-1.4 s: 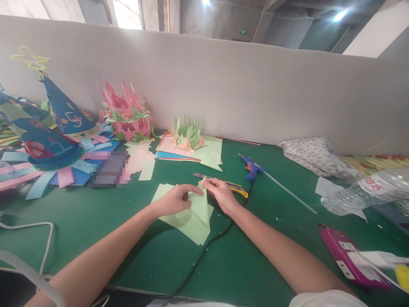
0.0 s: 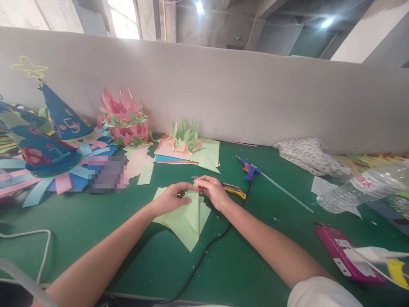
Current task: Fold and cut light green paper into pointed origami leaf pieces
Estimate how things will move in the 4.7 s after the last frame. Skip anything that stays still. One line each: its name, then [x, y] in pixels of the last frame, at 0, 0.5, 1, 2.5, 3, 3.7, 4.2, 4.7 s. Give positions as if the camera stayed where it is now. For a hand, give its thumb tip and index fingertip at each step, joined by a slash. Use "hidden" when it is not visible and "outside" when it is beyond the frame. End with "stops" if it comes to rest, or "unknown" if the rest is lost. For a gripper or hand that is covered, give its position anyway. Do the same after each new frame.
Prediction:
folded light green paper triangle: [192, 208] [190, 201] [190, 200] [189, 192] [194, 195] [193, 195] [194, 198] [197, 207]
left hand: [191, 200]/[198, 190] [190, 192]/[195, 181] [190, 190]/[194, 177] [181, 176]/[179, 166] [185, 194]/[190, 171] [184, 194]/[190, 171] [185, 195]/[192, 172] [189, 203]/[199, 179]
right hand: [196, 181]/[196, 183] [196, 182]/[196, 184] [194, 186]/[199, 191] [201, 185]/[204, 190] [195, 193]/[194, 196] [194, 194]/[193, 196] [194, 189]/[193, 191] [199, 185]/[201, 187]

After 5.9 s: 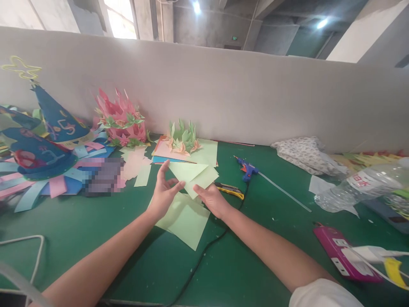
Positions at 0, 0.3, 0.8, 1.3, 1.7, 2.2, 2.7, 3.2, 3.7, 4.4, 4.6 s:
folded light green paper triangle: [193, 176] [200, 176] [187, 205] [183, 215] [181, 210] [179, 201] stops
left hand: [184, 182]/[170, 161] [176, 175]/[165, 159] [184, 195]/[186, 195] [186, 197]/[190, 193] [187, 201]/[189, 197] [185, 190]/[187, 193] [179, 204]/[190, 202] [182, 204]/[192, 203] [184, 204]/[193, 201] [183, 204]/[191, 203] [183, 203]/[190, 204]
right hand: [195, 185]/[192, 175] [201, 182]/[200, 178] [196, 199]/[189, 203] [201, 209]/[188, 216] [198, 209]/[197, 213] [191, 198]/[195, 199] [193, 199]/[195, 200] [193, 200]/[195, 196] [192, 200]/[195, 200] [198, 206]/[188, 209] [192, 209]/[183, 212]

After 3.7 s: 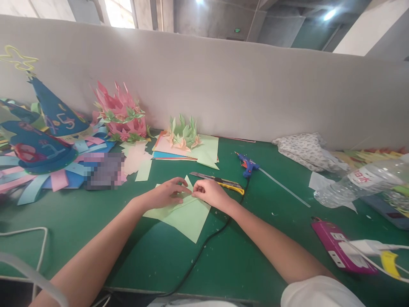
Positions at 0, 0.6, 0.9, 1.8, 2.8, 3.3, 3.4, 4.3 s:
yellow utility knife: [222, 182] [222, 182] [222, 182] [222, 182] [219, 180] [217, 181] [217, 184] [219, 189]
left hand: [184, 198]/[193, 196] [184, 199]/[192, 197] [184, 198]/[190, 199] [182, 194]/[184, 203] [183, 199]/[191, 196] [183, 202]/[188, 189] stops
right hand: [193, 195]/[195, 195] [198, 200]/[188, 204] [193, 203]/[183, 206] [182, 215]/[173, 213] [209, 185]/[205, 187] [213, 182]/[203, 176] [211, 184]/[201, 181] [205, 193]/[198, 191]

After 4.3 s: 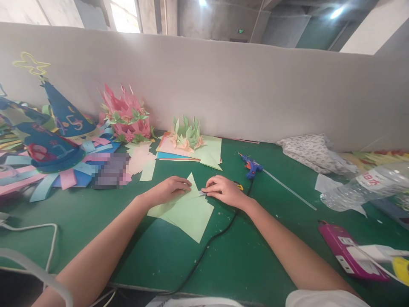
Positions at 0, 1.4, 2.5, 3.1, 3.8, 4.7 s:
yellow utility knife: [222, 190] [220, 191] [215, 194] [211, 196] [208, 196] [204, 197]
left hand: [186, 191]/[193, 192] [181, 189]/[190, 190] [181, 189]/[190, 190] [181, 189]/[190, 190] [181, 188]/[190, 190] [174, 190]/[184, 197]
right hand: [208, 193]/[201, 192] [209, 194]/[200, 189] [205, 196]/[197, 194] [202, 198]/[194, 196] [200, 199]/[193, 198] [199, 202]/[191, 200]

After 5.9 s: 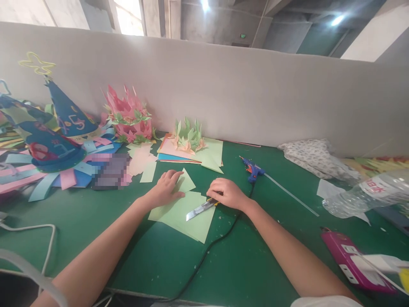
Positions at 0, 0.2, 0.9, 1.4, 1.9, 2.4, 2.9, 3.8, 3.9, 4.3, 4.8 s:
folded light green paper triangle: [185, 182] [191, 184] [203, 185] [215, 164] [222, 166] stops
yellow utility knife: [212, 202] [213, 201] [213, 201] [213, 201] [215, 192] [230, 180] stops
light green paper strip: [167, 194] [176, 193] [185, 182] [147, 164] [147, 168] stops
light green paper sheet: [188, 216] [188, 216] [188, 216] [188, 216] [187, 209] [187, 208] [191, 193] [200, 171] [197, 176] [204, 183] [207, 182]
left hand: [184, 193]/[185, 174] [185, 192]/[191, 175] [180, 181]/[185, 182] [149, 171]/[150, 168] [183, 193]/[181, 183] [182, 194]/[183, 183] [181, 174]/[177, 168] [183, 172]/[189, 176] [186, 175]/[188, 174] [192, 186]/[195, 187] [200, 190]/[195, 198]
right hand: [208, 193]/[208, 198] [206, 185]/[198, 179] [211, 182]/[205, 182] [216, 176]/[215, 168] [215, 194]/[211, 193] [208, 189]/[204, 188] [206, 191]/[202, 187] [211, 182]/[203, 177] [208, 188]/[198, 186] [197, 194]/[199, 196] [201, 184]/[205, 184]

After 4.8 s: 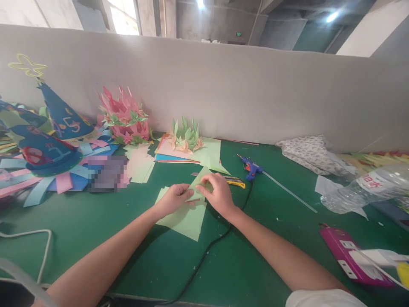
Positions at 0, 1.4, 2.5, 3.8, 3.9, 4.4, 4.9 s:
light green paper sheet: [202, 183] [202, 182] [199, 176] [197, 179] [197, 179] [190, 174] [187, 173]
left hand: [198, 191]/[193, 199] [195, 189]/[192, 194] [193, 185]/[191, 191] [191, 182]/[190, 184] [191, 181]/[189, 183] [186, 177]/[181, 181] [184, 175]/[179, 180]
right hand: [199, 184]/[203, 184] [199, 185]/[196, 181] [192, 196]/[191, 195] [192, 197]/[193, 199] [191, 197]/[193, 200] [191, 198]/[195, 206] [190, 204]/[194, 205]

